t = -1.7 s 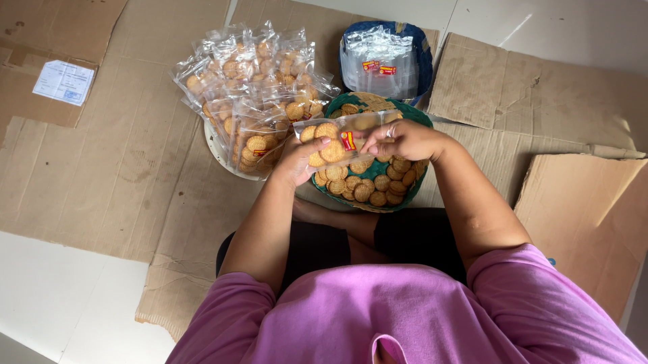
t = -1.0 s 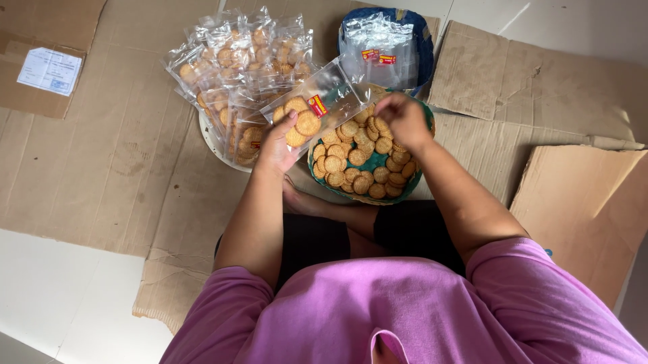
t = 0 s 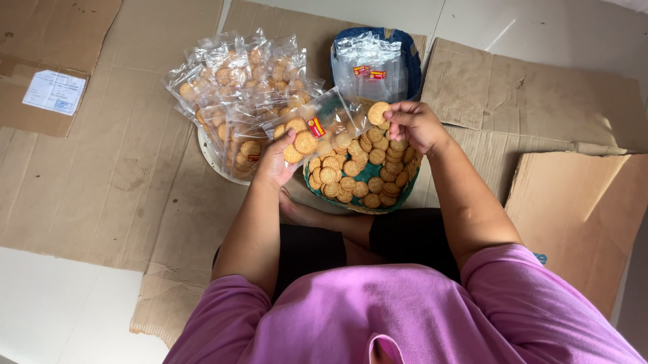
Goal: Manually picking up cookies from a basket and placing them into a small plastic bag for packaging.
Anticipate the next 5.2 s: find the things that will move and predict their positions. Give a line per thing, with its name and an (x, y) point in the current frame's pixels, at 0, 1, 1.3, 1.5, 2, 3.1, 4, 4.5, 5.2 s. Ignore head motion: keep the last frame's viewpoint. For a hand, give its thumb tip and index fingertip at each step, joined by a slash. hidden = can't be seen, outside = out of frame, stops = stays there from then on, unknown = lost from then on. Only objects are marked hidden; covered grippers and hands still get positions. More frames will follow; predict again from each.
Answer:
clear plastic bag of cookies with red label: (314, 128) (326, 136) (332, 144) (333, 141) (337, 143) (342, 138) (342, 138) (345, 141) (327, 120)
round golden cookie: (379, 113) (337, 139) (342, 147) (340, 136) (336, 133) (343, 132) (345, 139) (345, 141) (333, 119)
left hand: (293, 131)/(294, 129) (303, 139)/(303, 133) (313, 144)/(312, 139) (315, 143)/(313, 136) (324, 150)/(315, 138) (328, 146)/(321, 140) (331, 149)/(324, 140) (333, 150)/(328, 141) (313, 136)/(310, 125)
right hand: (387, 112)/(387, 110) (371, 114)/(368, 115) (369, 145)/(361, 143) (379, 143)/(365, 135) (370, 145)/(355, 135) (370, 137)/(361, 129) (373, 137)/(363, 130) (375, 138)/(366, 139) (399, 86)/(393, 81)

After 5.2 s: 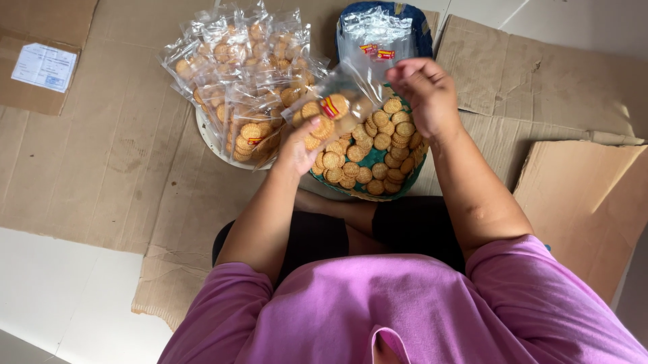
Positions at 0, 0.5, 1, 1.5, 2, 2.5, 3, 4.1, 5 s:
clear plastic bag of cookies with red label: (330, 106) (317, 94) (317, 101) (321, 108) (324, 113) (330, 116) (339, 123) (355, 142) (354, 136)
round golden cookie: (336, 105) (317, 96) (317, 102) (323, 108) (328, 113) (332, 116) (340, 122) hidden hidden
round golden cookie: hidden hidden hidden (373, 92) (378, 89) (367, 112) (363, 128) (359, 133) (364, 136)
left hand: (316, 122)/(312, 111) (306, 111)/(301, 109) (306, 115)/(301, 113) (311, 116)/(305, 114) (316, 122)/(307, 117) (318, 124)/(310, 119) (329, 133)/(318, 121) (357, 160)/(360, 143) (352, 149)/(352, 132)
right hand: (407, 71)/(401, 66) (341, 186)/(329, 175) (338, 184)/(332, 176) (381, 101)/(387, 83) (382, 89)/(393, 80) (374, 95)/(372, 98) (362, 127)/(362, 126) (359, 126)/(360, 126) (366, 127)/(372, 119)

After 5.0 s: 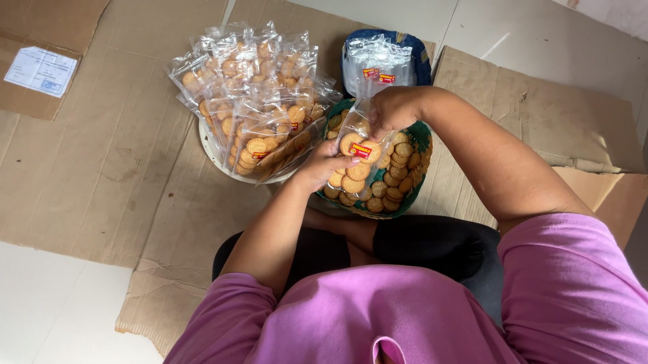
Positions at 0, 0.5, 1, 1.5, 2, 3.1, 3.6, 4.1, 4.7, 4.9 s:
clear plastic bag of cookies with red label: (359, 151) (356, 147) (357, 147) (338, 133) (327, 127) (345, 153) (351, 162) (352, 167) (356, 163) (356, 163)
round golden cookie: hidden hidden hidden hidden hidden (393, 108) (365, 131) (363, 147) (357, 145) (357, 147)
left hand: (357, 164)/(357, 147) (354, 158)/(353, 144) (359, 163)/(357, 143) (342, 149)/(341, 127) (328, 143)/(324, 127) (342, 171)/(344, 147) (349, 180)/(352, 154) (352, 185)/(355, 160) (357, 181)/(358, 158) (357, 182)/(358, 160)
right hand: (372, 143)/(378, 135) (372, 134)/(364, 133) (369, 132)/(351, 133) (377, 100)/(366, 79) (379, 151)/(376, 149) (399, 108)/(397, 99) (375, 132)/(372, 126) (374, 158)/(366, 145) (364, 146)/(368, 136) (368, 144)/(369, 140)

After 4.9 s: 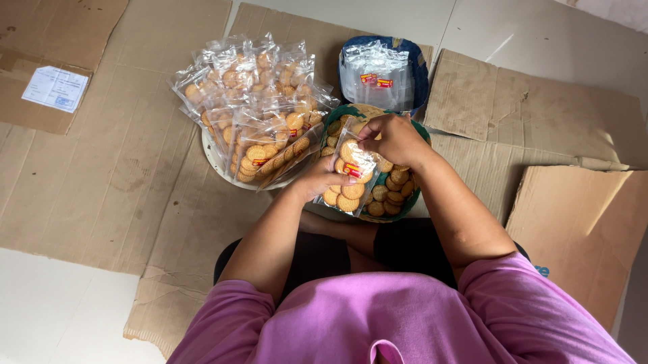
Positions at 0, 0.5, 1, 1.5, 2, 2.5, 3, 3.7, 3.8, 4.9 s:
clear plastic bag of cookies with red label: (351, 167) (350, 164) (336, 154) (333, 151) (331, 152) (335, 160) (342, 165) (343, 170) stops
round golden cookie: (351, 151) (346, 149) (328, 138) (325, 136) (321, 137) (328, 143) (339, 151) (342, 157) stops
round golden cookie: hidden hidden hidden hidden hidden (390, 116) (368, 117) (364, 154) (365, 156) (364, 164)
left hand: (353, 186)/(354, 163) (348, 157)/(352, 156) (329, 146)/(332, 145) (326, 145)/(330, 142) (320, 141)/(328, 141) (327, 145)/(334, 145) (338, 157)/(341, 158) (342, 162)/(345, 161) (339, 161)/(343, 159) (341, 190)/(349, 147)
right hand: (362, 148)/(362, 144) (359, 144)/(361, 140) (371, 112)/(376, 101) (385, 157)/(386, 148) (384, 149)/(384, 149) (393, 113)/(394, 109) (369, 117)/(379, 104) (364, 158)/(358, 149) (363, 158)/(356, 151) (368, 160)/(363, 151)

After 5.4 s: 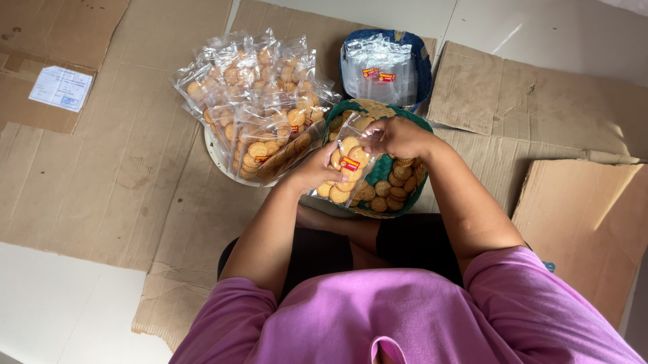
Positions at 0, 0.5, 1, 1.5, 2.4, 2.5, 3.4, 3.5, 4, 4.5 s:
clear plastic bag of cookies with red label: (347, 162) (345, 168) (351, 159) (348, 172) (351, 178) (348, 182) (354, 175) (353, 176) (352, 180) (357, 180)
left hand: (347, 183)/(348, 149) (350, 170)/(350, 148) (346, 155)/(346, 144) (341, 146)/(344, 143) (334, 145)/(337, 145) (333, 144)/(335, 147) (334, 140)/(343, 145) (341, 144)/(346, 146) (346, 150)/(346, 155) (348, 150)/(348, 153)
right hand: (368, 155)/(367, 140) (367, 154)/(355, 147) (365, 131)/(373, 111) (367, 137)/(366, 143) (366, 146)/(369, 155) (366, 147)/(368, 155) (363, 136)/(364, 142) (361, 137)/(363, 144) (357, 144)/(359, 149) (354, 147)/(360, 147)

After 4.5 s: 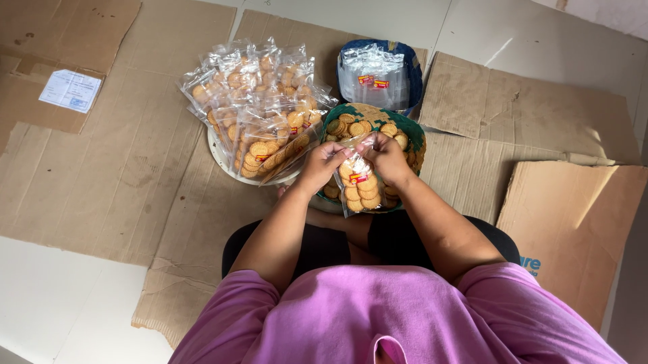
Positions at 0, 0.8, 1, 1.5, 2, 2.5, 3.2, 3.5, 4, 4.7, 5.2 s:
clear plastic bag of cookies with red label: (357, 176) (350, 147) (269, 72) (236, 76) (267, 74) stops
empty clear plastic bag with red label: (382, 83) (382, 83) (382, 83) (382, 83) (382, 83) (418, 75) (365, 133) (337, 154) (341, 187) stops
left hand: (348, 151)/(348, 154) (356, 174)/(358, 182) (373, 196)/(373, 200) (371, 200)/(363, 200) (374, 197)/(375, 197) (371, 193)/(371, 190) (323, 123)/(351, 124) (307, 118)/(349, 115) (322, 143)/(364, 149) (331, 142)/(368, 151) (341, 151)/(366, 152)
right hand: (354, 148)/(360, 147) (380, 119)/(381, 119) (351, 50)/(353, 54) (307, 90)/(305, 88) (384, 100)/(402, 72) (436, 97)/(455, 67) (384, 149)/(383, 147) (353, 162)/(353, 164) (347, 165)/(350, 142) (359, 156)/(362, 151) (359, 156)/(361, 157)

